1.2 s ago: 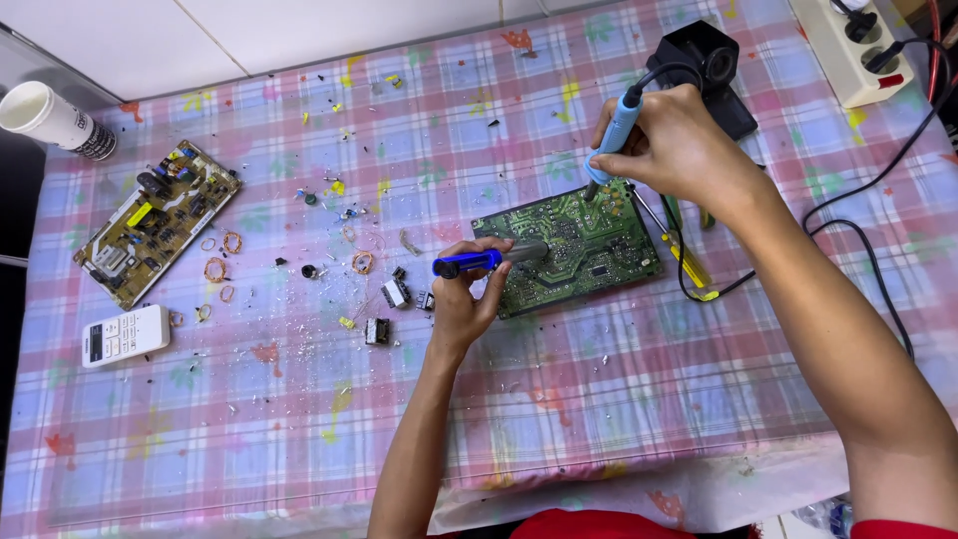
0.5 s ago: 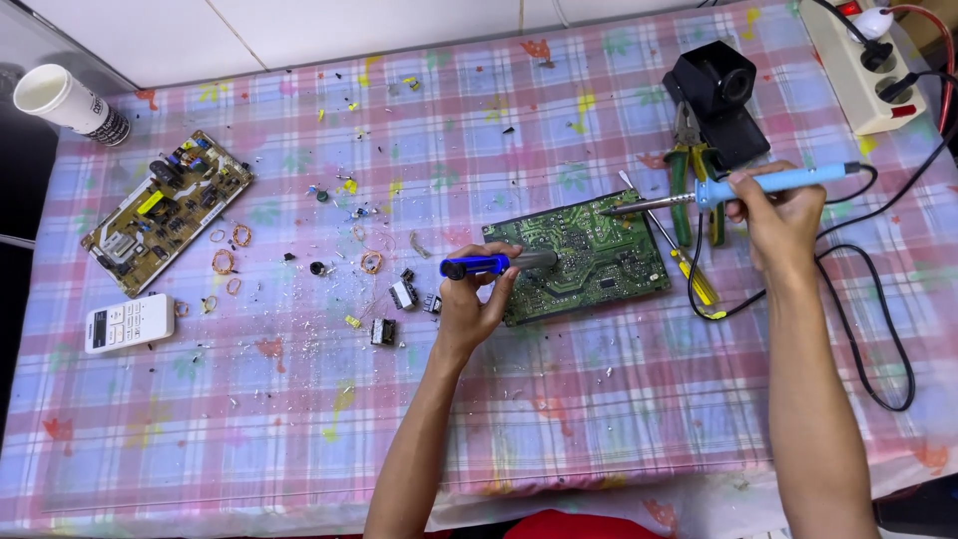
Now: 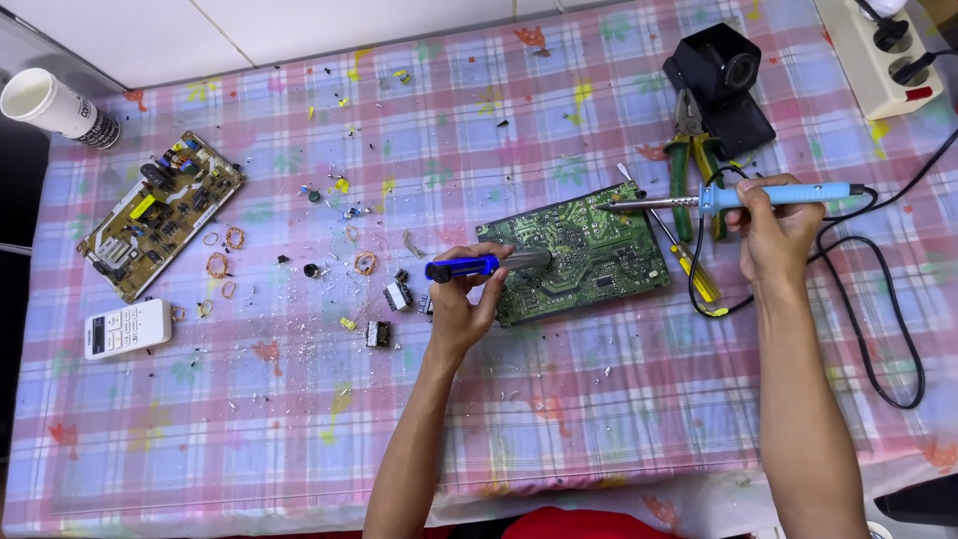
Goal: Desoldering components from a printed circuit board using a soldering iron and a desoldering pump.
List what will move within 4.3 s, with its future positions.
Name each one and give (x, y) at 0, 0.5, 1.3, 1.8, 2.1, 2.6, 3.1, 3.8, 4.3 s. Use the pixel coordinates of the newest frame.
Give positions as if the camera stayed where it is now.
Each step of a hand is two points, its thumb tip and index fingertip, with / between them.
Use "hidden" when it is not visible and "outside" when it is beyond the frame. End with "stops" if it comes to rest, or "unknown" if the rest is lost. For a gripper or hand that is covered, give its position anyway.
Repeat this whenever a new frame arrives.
light blue soldering iron: (733, 198) (734, 194) (690, 143) (672, 145) (680, 141) (670, 140) (729, 189) (848, 143) (793, 138)
blue and silver desoldering pump: (486, 265) (488, 265) (494, 269) (498, 270) (499, 271) (499, 271) (519, 288) (544, 308) (535, 310)
left hand: (501, 272)/(478, 254) (503, 272)/(480, 254) (509, 276)/(488, 257) (515, 279)/(492, 261) (516, 278)/(493, 261) (515, 277)/(492, 261) (543, 288)/(523, 284) (589, 317)/(581, 317) (580, 301)/(584, 311)
right hand: (742, 182)/(749, 195) (728, 177)/(736, 188) (660, 147)/(677, 157) (639, 155)/(653, 150) (648, 147)/(670, 150) (639, 148)/(655, 149) (701, 190)/(717, 187) (840, 128)/(854, 129) (771, 140)/(811, 122)

